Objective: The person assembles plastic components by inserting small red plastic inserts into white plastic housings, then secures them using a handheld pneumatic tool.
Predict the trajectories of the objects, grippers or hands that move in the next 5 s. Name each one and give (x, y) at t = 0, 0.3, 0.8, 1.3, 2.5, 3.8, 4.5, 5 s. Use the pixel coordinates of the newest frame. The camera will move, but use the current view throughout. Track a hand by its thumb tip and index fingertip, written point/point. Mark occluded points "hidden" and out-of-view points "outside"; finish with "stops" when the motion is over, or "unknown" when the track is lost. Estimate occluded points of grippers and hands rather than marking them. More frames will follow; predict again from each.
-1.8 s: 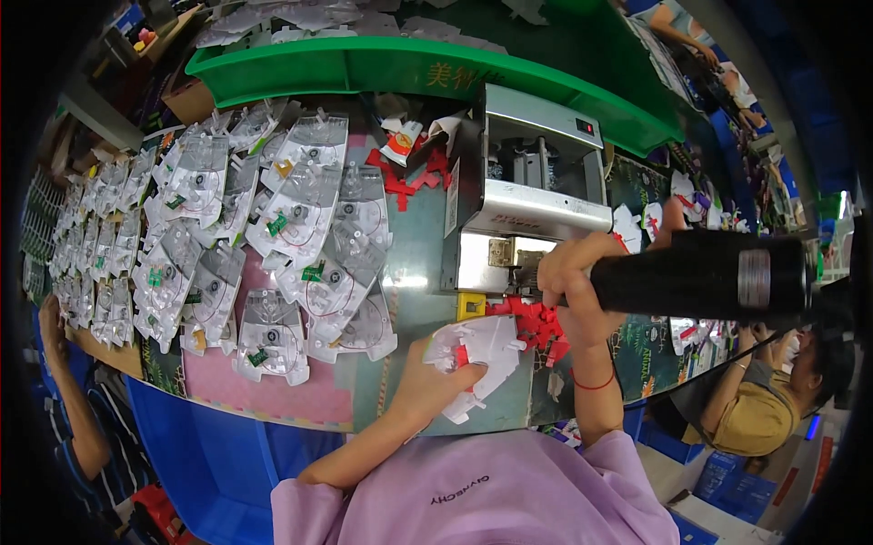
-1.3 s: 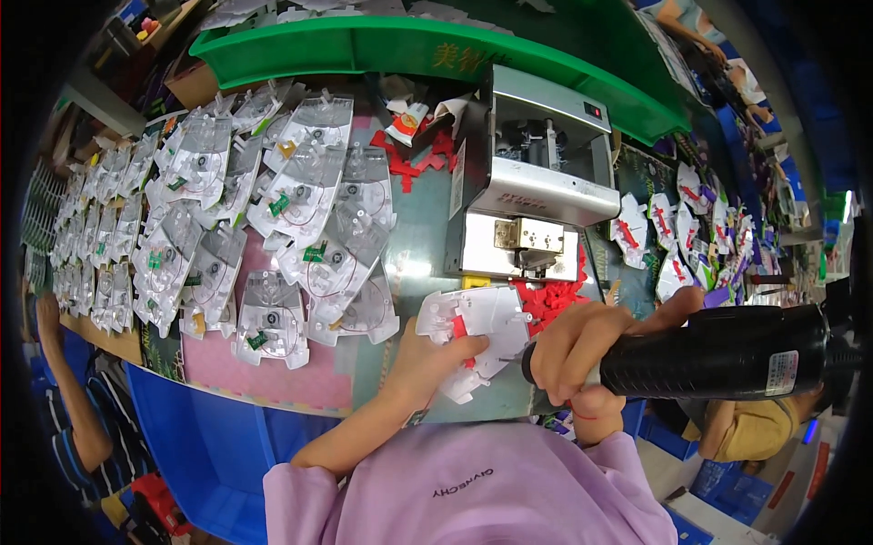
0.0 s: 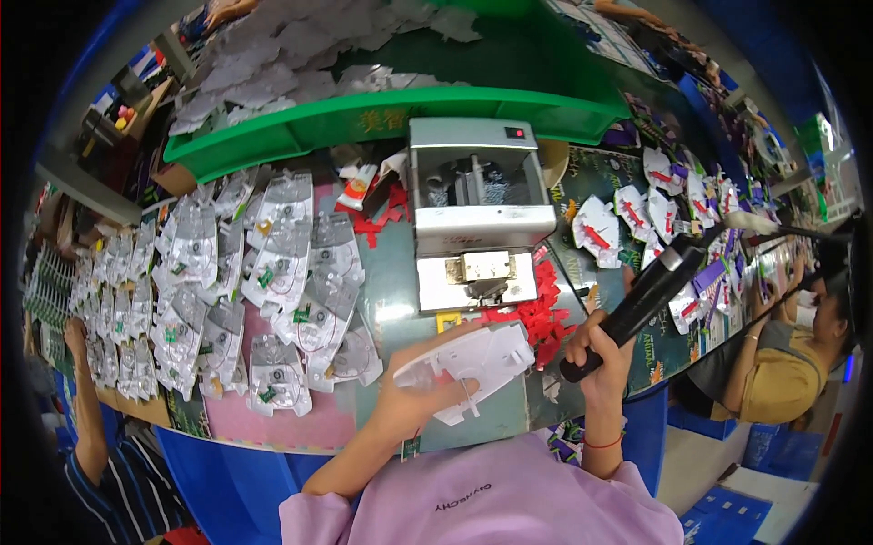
white plastic housing with cover and red inserts: (467, 368) (494, 378) (527, 395) (643, 322) hidden hidden hidden hidden
white plastic housing with green circuit board: (278, 266) (278, 266) (278, 266) (278, 266) (278, 266) (424, 297) (458, 309) (440, 310)
left hand: (476, 389)/(476, 335) (498, 396)/(516, 348) (527, 416)/(559, 367) (508, 404)/(523, 339) (309, 350)/(307, 332) (412, 401)/(408, 376) (449, 375)/(432, 319) (473, 374)/(468, 327)
right hand: (597, 334)/(629, 280) (598, 319)/(639, 290) (576, 377)/(571, 358) (656, 332)/(651, 317) (577, 340)/(575, 329) (511, 288)/(513, 236) (516, 297)/(510, 231) (511, 308)/(499, 253)

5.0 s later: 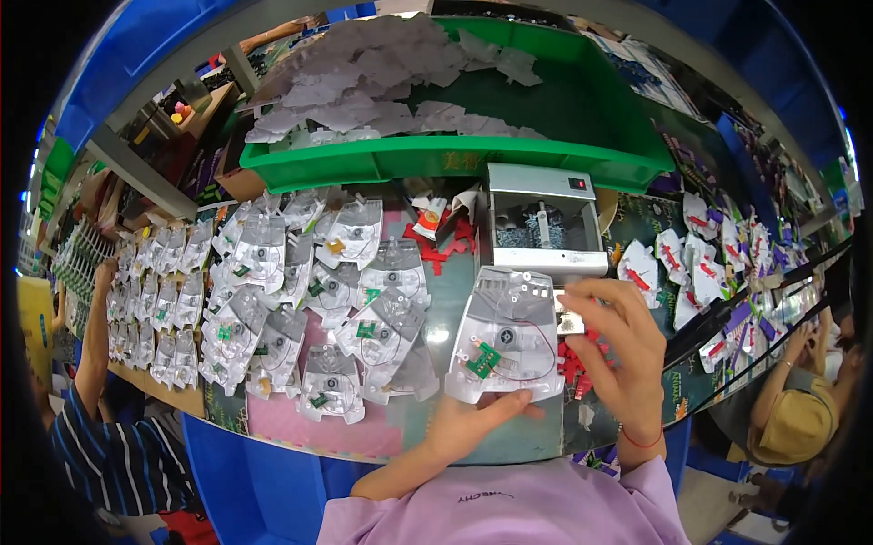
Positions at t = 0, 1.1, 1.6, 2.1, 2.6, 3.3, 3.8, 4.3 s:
white plastic housing with green circuit board: (505, 338) (480, 344) (474, 342) (457, 349) (416, 347) (463, 354) (463, 360) (463, 366)
small red plastic insert: hidden hidden hidden hidden hidden (549, 387) (488, 370) (482, 371)
left hand: (529, 396)/(527, 355) (512, 399)/(505, 367) (489, 395)/(483, 363) (477, 396)/(472, 371) (434, 391)/(439, 361) (479, 393)/(465, 376) (483, 398)/(483, 387) (486, 414)/(478, 387)
right hand: (570, 341)/(568, 294) (537, 392)/(527, 374) (515, 425)/(501, 427) (515, 442)/(499, 438) (572, 392)/(575, 381) (572, 408)/(567, 390) (522, 398)/(502, 384) (513, 408)/(498, 381)

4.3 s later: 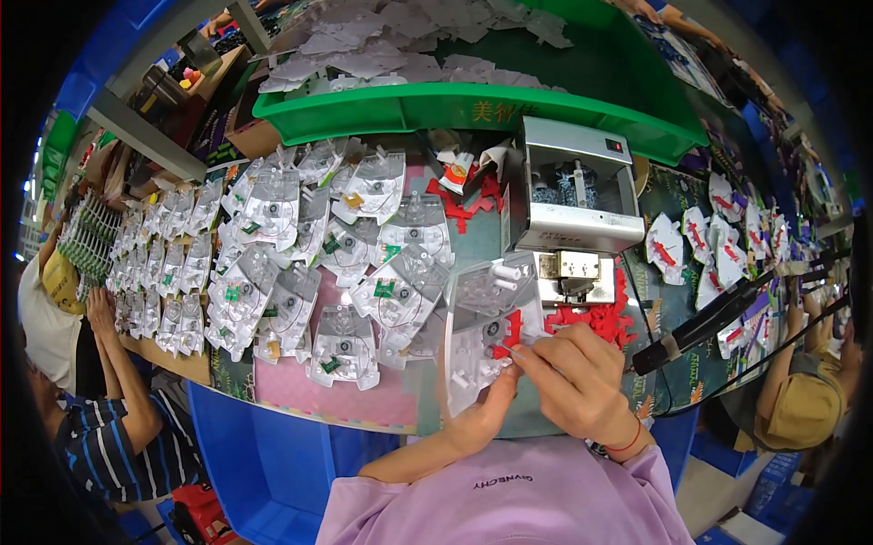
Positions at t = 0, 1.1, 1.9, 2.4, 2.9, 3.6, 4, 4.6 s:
white plastic housing with green circuit board: (488, 331) (469, 430) (474, 429) (475, 425) (476, 424) (473, 421) stops
small red plastic insert: (510, 337) (462, 441) (466, 442) (466, 438) (467, 436) (465, 432) stops
bunch of red plastic inserts: (468, 204) (468, 204) (459, 204) (482, 230) (480, 301) (480, 301) (480, 301) (481, 311)
left hand: (509, 384)/(503, 354) (445, 438)/(461, 405) (453, 437)/(472, 400) (454, 436)/(475, 399) (456, 431)/(476, 395) stops
right hand: (540, 378)/(528, 348) (513, 354)/(497, 334) (478, 223)/(447, 196) (488, 261)/(478, 238) (493, 222)/(491, 210) (502, 232)/(504, 224) (490, 215)/(488, 192) (480, 275)/(487, 274)

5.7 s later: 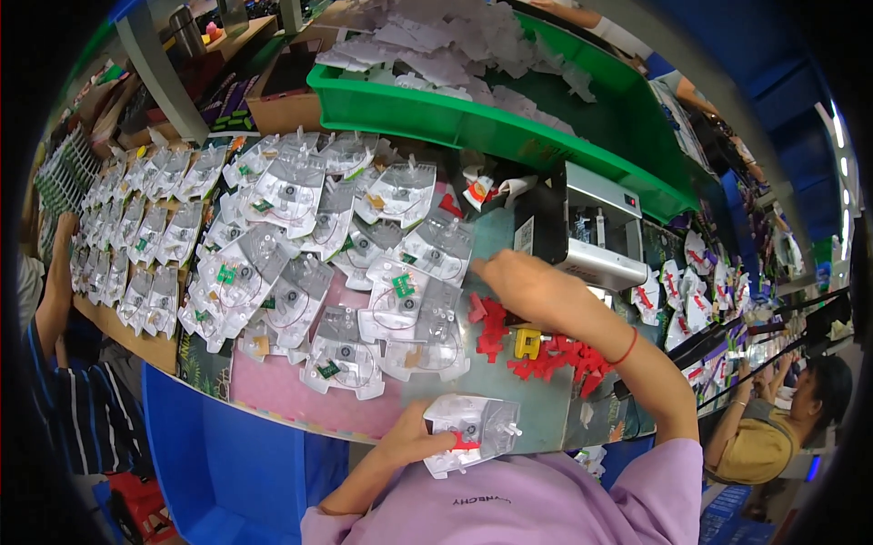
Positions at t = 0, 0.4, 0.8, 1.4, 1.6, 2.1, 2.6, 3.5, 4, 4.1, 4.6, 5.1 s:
white plastic housing with green circuit board: (471, 433) (476, 436) (479, 436) (484, 437) (484, 444) (479, 453) (494, 439) (551, 422) (546, 413) (546, 409) (529, 405) (528, 407)
small red plastic insert: (462, 443) (468, 447) (471, 448) (475, 449) (476, 456) (471, 465) (485, 454) (533, 440) (532, 432) (533, 428) (518, 421) (517, 424)
small red plastic insert: hidden hidden hidden hidden hidden (498, 379) (526, 376) (548, 413) (543, 403) (541, 400) (523, 389) (521, 391)
bunch of red plastic inserts: (488, 324) (487, 335) (487, 344) (481, 341) (484, 340) stops
left hand: (452, 439)/(469, 406) (458, 444)/(477, 409) (463, 446)/(481, 413) (464, 448)/(481, 414) (466, 454)/(481, 418) (459, 460)/(466, 428) (478, 443)/(486, 411) (527, 426)/(537, 376) (522, 411)/(524, 379) (522, 412)/(528, 384) (511, 404)/(517, 375) (511, 409)/(515, 378)
right hand: (502, 291)/(491, 279) (501, 309)/(494, 303) (499, 336)/(493, 331) (503, 344)/(506, 339) (521, 368)/(517, 359) (515, 381)/(509, 370) (540, 384)/(540, 374) (564, 409)/(555, 398) (558, 396)/(550, 388) (557, 391)/(548, 382) (618, 173)/(609, 156) (558, 131)/(560, 125)

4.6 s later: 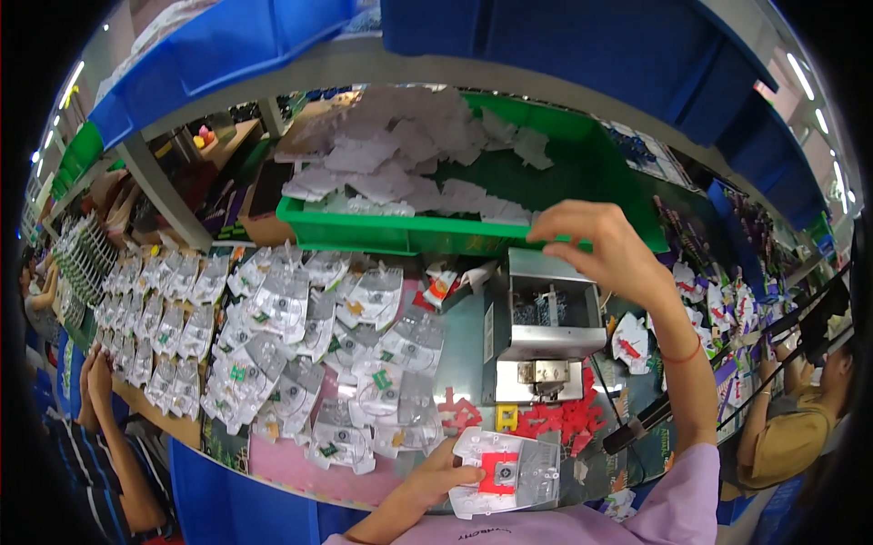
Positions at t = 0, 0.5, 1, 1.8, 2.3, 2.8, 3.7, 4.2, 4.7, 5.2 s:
white plastic housing with green circuit board: (505, 473) (504, 475) (505, 475) (502, 478) (488, 448) (491, 417) (535, 427) (543, 432) (548, 433) (541, 437)
small red plastic insert: (495, 488) (495, 490) (495, 489) (491, 491) (482, 462) (493, 432) (535, 444) (544, 449) (546, 451) (541, 455)
small red plastic insert: (498, 459) (497, 461) (497, 460) (495, 464) (480, 433) (484, 401) (526, 412) (539, 417) stops
white plastic cover plate: hidden (503, 217) (527, 203) (530, 194) (533, 198) (540, 405) (571, 418) (582, 425) (578, 428) (574, 431)
left hand: (485, 474)/(494, 447) (484, 478)/(493, 450) (484, 477)/(491, 451) (479, 484)/(489, 456) (465, 453)/(470, 423) (475, 423)/(478, 399) (523, 431)/(532, 403) (535, 433)/(545, 411) (535, 436)/(542, 416) (534, 440)/(542, 421)
right hand: (551, 253)/(539, 239) (512, 210)/(514, 202) (548, 193)/(548, 190) (536, 212)/(537, 194) (566, 201)/(561, 194) (557, 368)/(541, 356) (595, 414)/(588, 400) (602, 423)/(597, 411) unknown

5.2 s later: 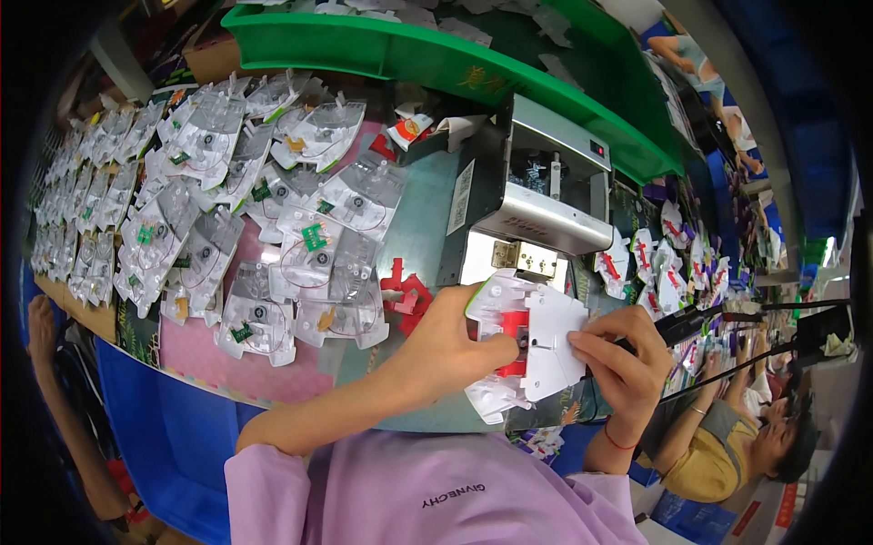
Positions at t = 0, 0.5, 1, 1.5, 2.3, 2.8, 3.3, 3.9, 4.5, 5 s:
black powered screwdriver: (679, 328) (679, 328) (679, 328) (679, 328) (686, 325) (698, 315) (693, 353) (688, 406) (692, 325) (679, 310)
white plastic housing with green circuit board: (516, 343) (506, 344) (502, 338) (481, 342) (450, 352) (440, 347) (450, 347) (469, 363) (470, 366) (479, 369)
small red plastic insert: (511, 368) (494, 360) (483, 341) (459, 339) (431, 355) (425, 351) (435, 352) (456, 386) (456, 386) (463, 390)
small red plastic insert: (514, 322) (493, 330) (482, 326) (459, 326) (430, 343) (422, 340) (432, 341) (455, 348) (457, 355) (466, 359)
white plastic cover plate: (554, 343) (533, 339) (523, 335) (503, 340) (471, 348) (460, 340) (471, 339) (492, 358) (490, 362) (497, 368)
left hand: (507, 345)/(517, 322) (492, 356)/(504, 302) (498, 356)/(504, 298) (492, 356)/(485, 321) (458, 364)/(451, 329) (450, 356)/(438, 328) (452, 361)/(439, 325) (480, 372)/(475, 338) (478, 374)/(474, 346) (484, 379)/(483, 351)
right hand: (581, 356)/(583, 334) (519, 399)/(534, 300) (508, 378)/(528, 299) (609, 368)/(632, 346) (599, 333)/(602, 312) (546, 288)/(556, 283) (548, 365)/(563, 352) (573, 383)/(577, 368) (559, 308)/(573, 302) (567, 363)/(569, 350)

